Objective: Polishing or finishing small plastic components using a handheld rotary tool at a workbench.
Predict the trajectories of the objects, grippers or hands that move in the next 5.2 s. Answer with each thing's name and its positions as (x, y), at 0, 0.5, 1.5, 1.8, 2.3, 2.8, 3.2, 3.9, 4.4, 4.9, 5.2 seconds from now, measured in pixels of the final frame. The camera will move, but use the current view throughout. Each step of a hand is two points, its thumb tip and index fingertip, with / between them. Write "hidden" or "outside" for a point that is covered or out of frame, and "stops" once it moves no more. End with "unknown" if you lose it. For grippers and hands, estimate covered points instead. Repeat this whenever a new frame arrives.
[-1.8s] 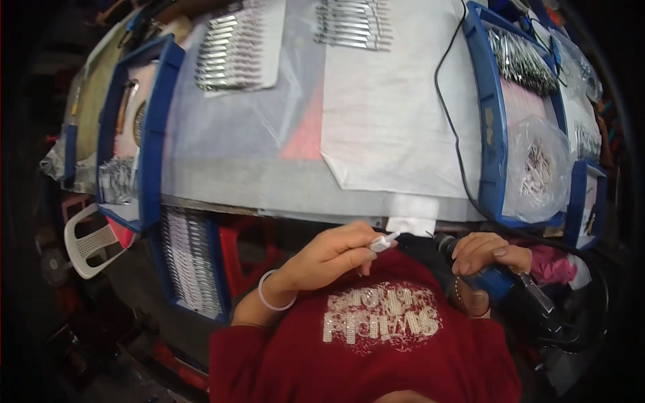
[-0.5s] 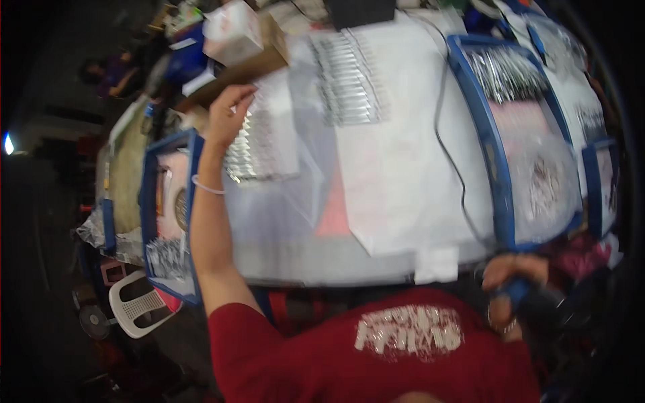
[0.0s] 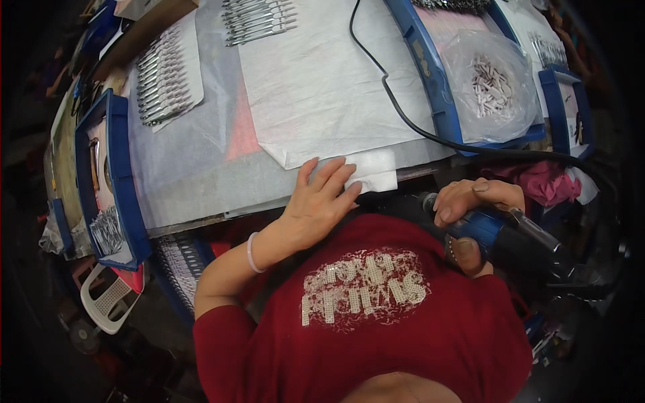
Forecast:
blue and black corded rotary tool: (496, 236) (500, 213) (480, 220) (494, 250) (457, 219) (397, 203) (467, 218) (403, 243) (389, 242) (386, 246) (404, 250)
silver component with white plastic tip: (261, 35) (261, 35) (269, 38) (265, 39) (366, 213) (364, 195) (367, 193) stops
left hand: (349, 206)/(357, 186) (329, 170)/(336, 149) (273, 43)/(267, 35) (272, 48)/(269, 41) (362, 203)/(381, 217) (354, 189)/(378, 204) (368, 197)/(385, 202) (373, 201)/(385, 206) (375, 203)/(385, 214) (375, 201)/(381, 218) (374, 200)/(387, 207)
right hand: (445, 246)/(482, 187) (446, 226)/(478, 169) (434, 222)/(454, 173) (440, 245)/(467, 194) (412, 225)/(422, 181) (382, 223)/(382, 189) (435, 247)/(446, 182) (376, 273)/(394, 227) (359, 266)/(375, 230) (364, 277)/(378, 222) (383, 285)/(395, 224)

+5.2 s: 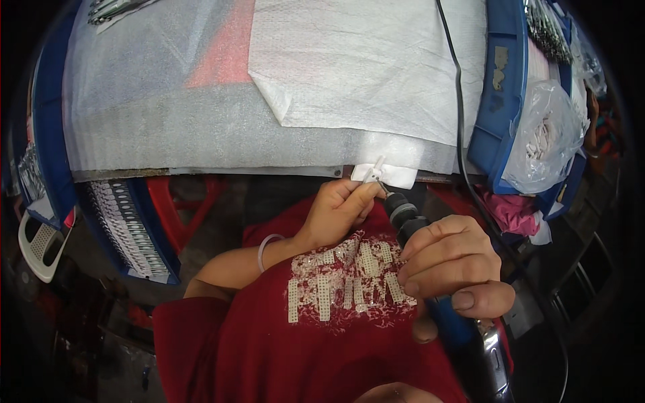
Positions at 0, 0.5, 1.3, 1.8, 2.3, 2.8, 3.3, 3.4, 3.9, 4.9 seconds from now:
blue and black corded rotary tool: (453, 322) (450, 315) (459, 309) (447, 317) (436, 320) (456, 312) (457, 312) (487, 305) (500, 288) (482, 259)
silver component with white plastic tip: (372, 177) (373, 178) (370, 177) (371, 178) (371, 178) (368, 176) (368, 179) (378, 174) (296, 183) hidden
left hand: (374, 186)/(384, 197) (374, 188)/(383, 197) (372, 187)/(382, 197) (373, 185)/(375, 207) (372, 186)/(373, 208) (371, 184)/(381, 194) (372, 185)/(379, 199) (374, 180)/(385, 195) (283, 190)/(307, 160) unknown
right hand: (408, 339)/(462, 299) (400, 331)/(449, 289) (405, 328)/(455, 282) (397, 334)/(449, 289) (388, 335)/(435, 293) (405, 330)/(459, 283) (411, 327)/(455, 287) (443, 327)/(501, 274) (447, 299)/(491, 242) (426, 230)/(477, 191)

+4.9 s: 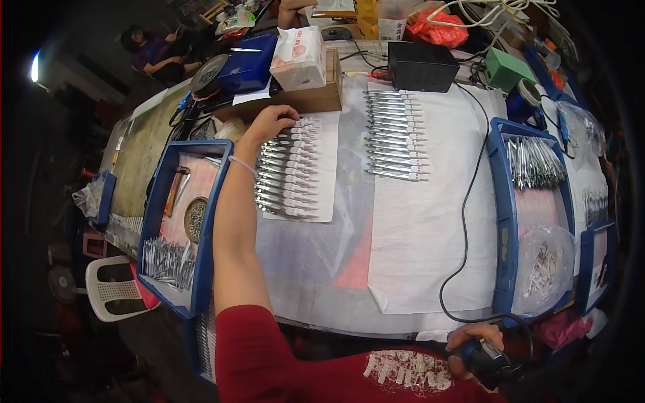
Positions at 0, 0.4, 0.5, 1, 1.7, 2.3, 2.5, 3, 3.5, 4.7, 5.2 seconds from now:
blue and black corded rotary tool: (484, 361) (473, 353) (474, 360) (482, 365) (492, 375) (505, 378) (493, 373) (459, 350) (483, 358) (451, 386) (449, 383)
silver component with white plastic tip: (398, 176) (398, 176) (398, 176) (398, 176) (403, 178) (425, 323) (425, 354) (425, 341) stops
left hand: (293, 125)/(296, 120) (291, 121)/(296, 117) (287, 122)/(293, 118) (339, 158)/(343, 150) (398, 176)/(397, 170) (420, 325)/(421, 319) (424, 351)/(432, 356) (421, 333)/(432, 348) (427, 338)/(437, 344) (430, 342)/(434, 351) (429, 342)/(428, 357)
right hand: (451, 354)/(473, 328) (444, 356)/(464, 332) (441, 359)/(461, 335) (445, 367)/(466, 343) (459, 377)/(481, 355) (468, 376)/(498, 350) (461, 374)/(480, 346) (434, 359)/(446, 339) (450, 365)/(465, 336) (427, 401)/(452, 375) (423, 395)/(445, 373)

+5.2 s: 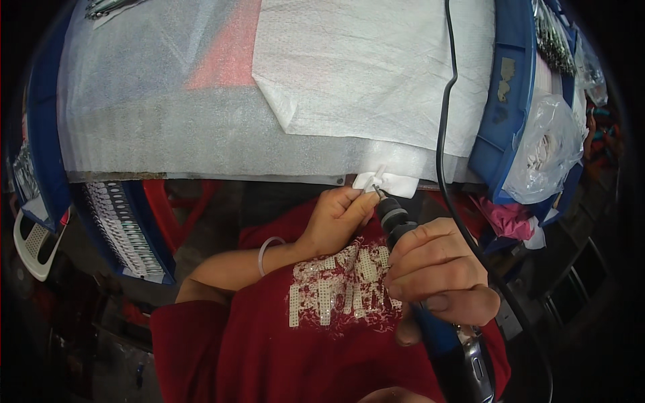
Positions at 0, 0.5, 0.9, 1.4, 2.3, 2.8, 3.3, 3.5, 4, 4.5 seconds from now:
blue and black corded rotary tool: (437, 324) (458, 335) (454, 330) (445, 324) (446, 328) (440, 329) (453, 325) (452, 325) (512, 316) (510, 211)
silver component with white plastic tip: (371, 185) (372, 185) (371, 185) (373, 185) (373, 184) (371, 183) (372, 184) (372, 184) (369, 215) (378, 228)
left hand: (374, 195)/(371, 218) (375, 194)/(385, 205) (373, 194)/(382, 204) (374, 195)/(381, 208) (375, 191)/(374, 215) (373, 192)/(371, 215) (376, 192)/(379, 210) (374, 190)/(374, 212) (367, 213)/(380, 238) (374, 225)/(379, 243)
right hand: (385, 333)/(432, 302) (411, 351)/(470, 313) (404, 345)/(461, 308) (397, 340)/(447, 302) (399, 345)/(457, 306) (395, 341)/(445, 306) (402, 342)/(457, 298) (404, 338)/(454, 296) (470, 332)/(527, 270) (447, 218)/(466, 177)

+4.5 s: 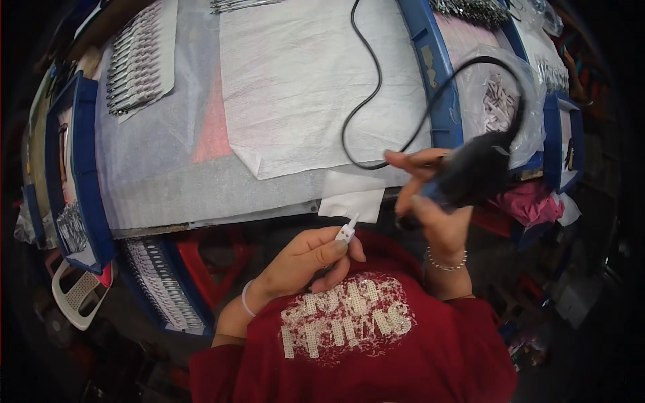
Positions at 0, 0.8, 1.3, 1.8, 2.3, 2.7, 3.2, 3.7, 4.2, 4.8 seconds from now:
blue and black corded rotary tool: (464, 177) (488, 190) (457, 201) (442, 196) (443, 205) (450, 211) (471, 223) (479, 220) (481, 214) (508, 238)
silver component with white plastic tip: (344, 237) (246, 170) (135, 90) (134, 95) (130, 98) hidden hidden hidden hidden hidden
left hand: (342, 236)/(356, 252) (236, 173)/(252, 159) (126, 97)/(128, 88) (127, 102)/(131, 90) (136, 114)/(131, 95) (227, 184)/(228, 166) (331, 214)/(341, 194) (340, 219)/(347, 200) (328, 217)/(334, 197) (250, 11)/(249, 4)
right hand: (398, 209)/(404, 167) (426, 208)/(439, 160) (400, 221)/(414, 180) (391, 213)/(401, 172) (391, 220)/(401, 181) (404, 223)/(415, 186) (410, 239)/(430, 192) (418, 235)/(439, 190) (424, 230)/(442, 180) (451, 244)/(474, 196)

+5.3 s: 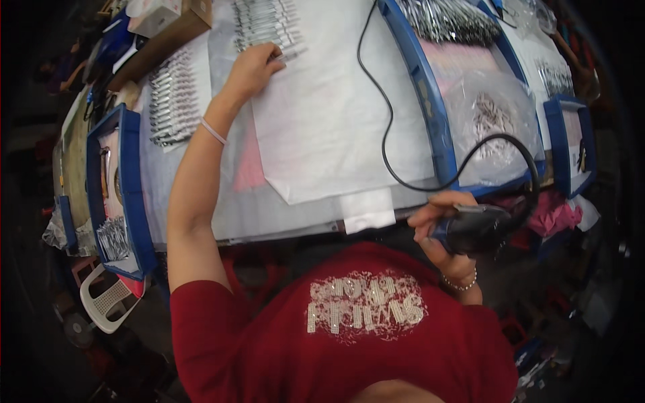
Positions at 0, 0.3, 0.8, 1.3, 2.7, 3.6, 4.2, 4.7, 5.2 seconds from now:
blue and black corded rotary tool: (471, 229) (424, 232) (399, 226) (398, 227) (396, 292) (384, 292) (375, 285) (383, 284) (388, 287)
silver component with white plastic tip: (281, 58) (295, 102) (361, 244) (364, 238) (369, 227) (372, 228) (373, 229) (370, 226) hidden
left hand: (282, 65)/(275, 56) (295, 123)/(294, 117) (359, 238)/(375, 249) (356, 226)/(376, 235) (371, 233)/(381, 242) stops
right hand: (417, 242)/(433, 199) (396, 248)/(404, 217) (377, 245)/(380, 218) (378, 245)/(382, 218) (371, 310)/(390, 273) (362, 310)/(379, 277) (350, 301)/(366, 271) (358, 302)/(379, 266) (362, 304)/(381, 271)

